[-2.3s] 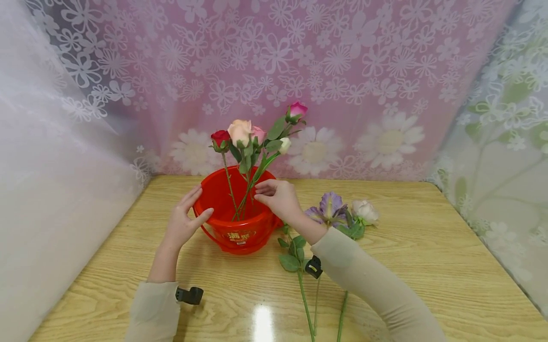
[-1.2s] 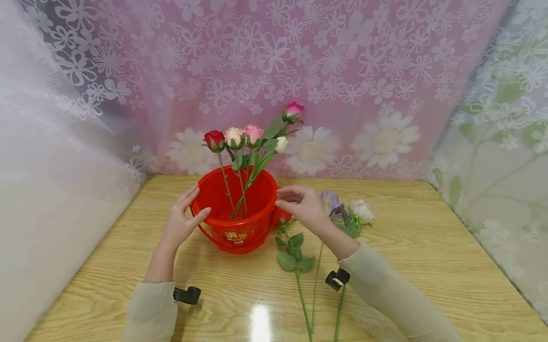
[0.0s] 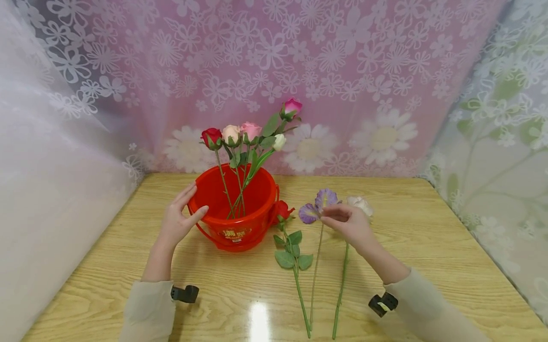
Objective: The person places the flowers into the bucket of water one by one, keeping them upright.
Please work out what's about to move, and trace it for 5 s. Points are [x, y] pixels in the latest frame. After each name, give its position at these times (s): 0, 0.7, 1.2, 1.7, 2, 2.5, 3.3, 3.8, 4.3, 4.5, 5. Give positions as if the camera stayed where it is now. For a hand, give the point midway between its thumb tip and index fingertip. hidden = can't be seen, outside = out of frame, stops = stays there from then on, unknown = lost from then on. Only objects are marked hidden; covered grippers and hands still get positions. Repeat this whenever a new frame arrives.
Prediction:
large white rose: [346, 258] [346, 258] [346, 258] [346, 258] [346, 258] [345, 258] [345, 259] [349, 258] [350, 252] [351, 248] [351, 237]
right hand: [326, 215] [347, 232] [355, 239] [358, 245] [357, 247] [352, 247] [351, 249] [355, 245] [357, 238] [358, 234] [358, 221]

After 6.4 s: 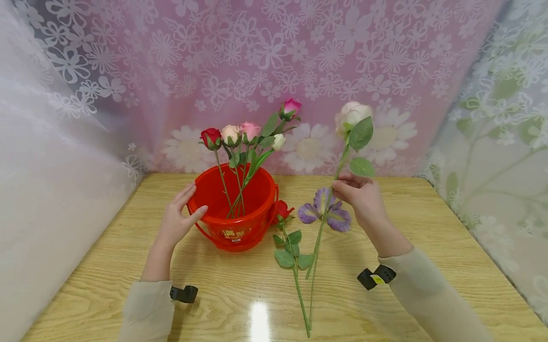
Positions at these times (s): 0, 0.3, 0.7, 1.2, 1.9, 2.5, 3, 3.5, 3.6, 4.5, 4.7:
large white rose: [330, 193] [327, 176] [326, 155] [323, 140] [281, 159] [252, 177] [240, 183] [234, 183] [234, 183] [211, 176] [211, 176]
right hand: [339, 180] [336, 165] [337, 144] [337, 130] [288, 153] [260, 170] [245, 181] [239, 183] [239, 182] [261, 191] [267, 196]

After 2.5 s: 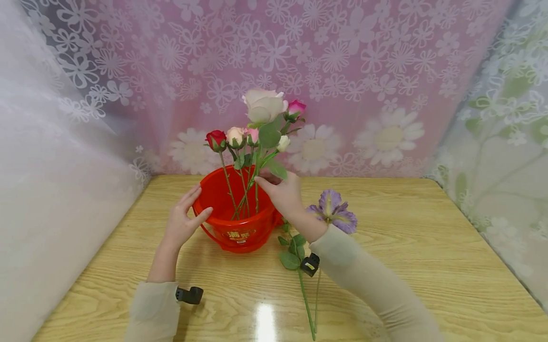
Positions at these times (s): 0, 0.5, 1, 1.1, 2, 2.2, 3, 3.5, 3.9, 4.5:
large white rose: [257, 179] [245, 185] [238, 184] [238, 184] [216, 177] stops
right hand: [264, 171] [249, 183] [243, 184] [243, 184] [265, 193] [271, 198] [307, 217] [326, 227] [333, 233] [334, 244]

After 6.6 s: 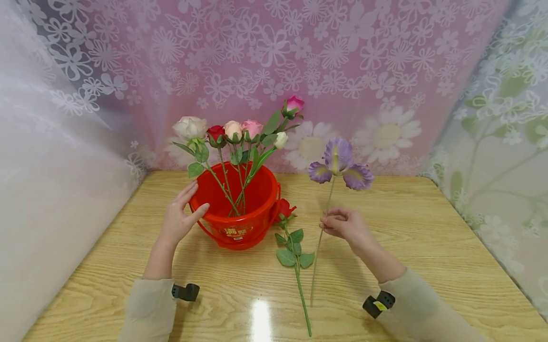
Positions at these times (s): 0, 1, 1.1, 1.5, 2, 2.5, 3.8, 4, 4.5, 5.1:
purple iris: [325, 219] [314, 187] [312, 182] [307, 161] [301, 143] [285, 152] [249, 184] [247, 184] [242, 183] [223, 175]
right hand: [329, 216] [318, 185] [316, 182] [309, 159] [306, 138] [287, 149] [254, 192] [253, 193] [250, 189] [262, 192]

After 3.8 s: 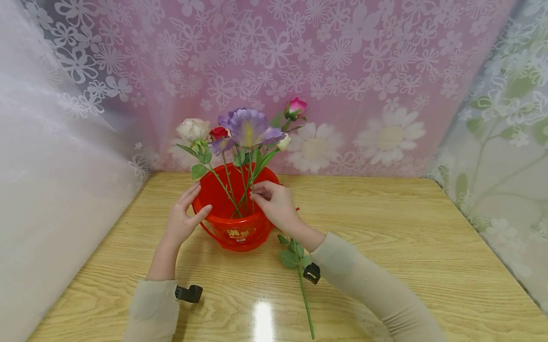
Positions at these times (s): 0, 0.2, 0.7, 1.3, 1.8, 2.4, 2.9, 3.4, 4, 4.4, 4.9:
purple iris: [252, 185] [250, 186] [245, 184] [225, 176] stops
right hand: [256, 194] [256, 194] [253, 191] [265, 193] [281, 203] [296, 227] [303, 249] [306, 260] [304, 274] [301, 279] [300, 278]

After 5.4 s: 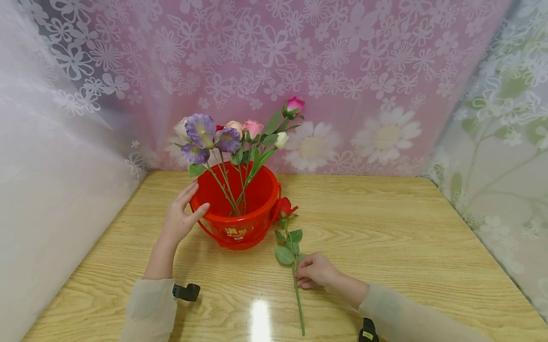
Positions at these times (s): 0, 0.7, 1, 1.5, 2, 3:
open red rose with leaves: [293, 261] [306, 242] [312, 225] [308, 186] [288, 151] [256, 166]
right hand: [300, 274] [313, 254] [319, 240] [313, 204] [289, 166] [263, 176]

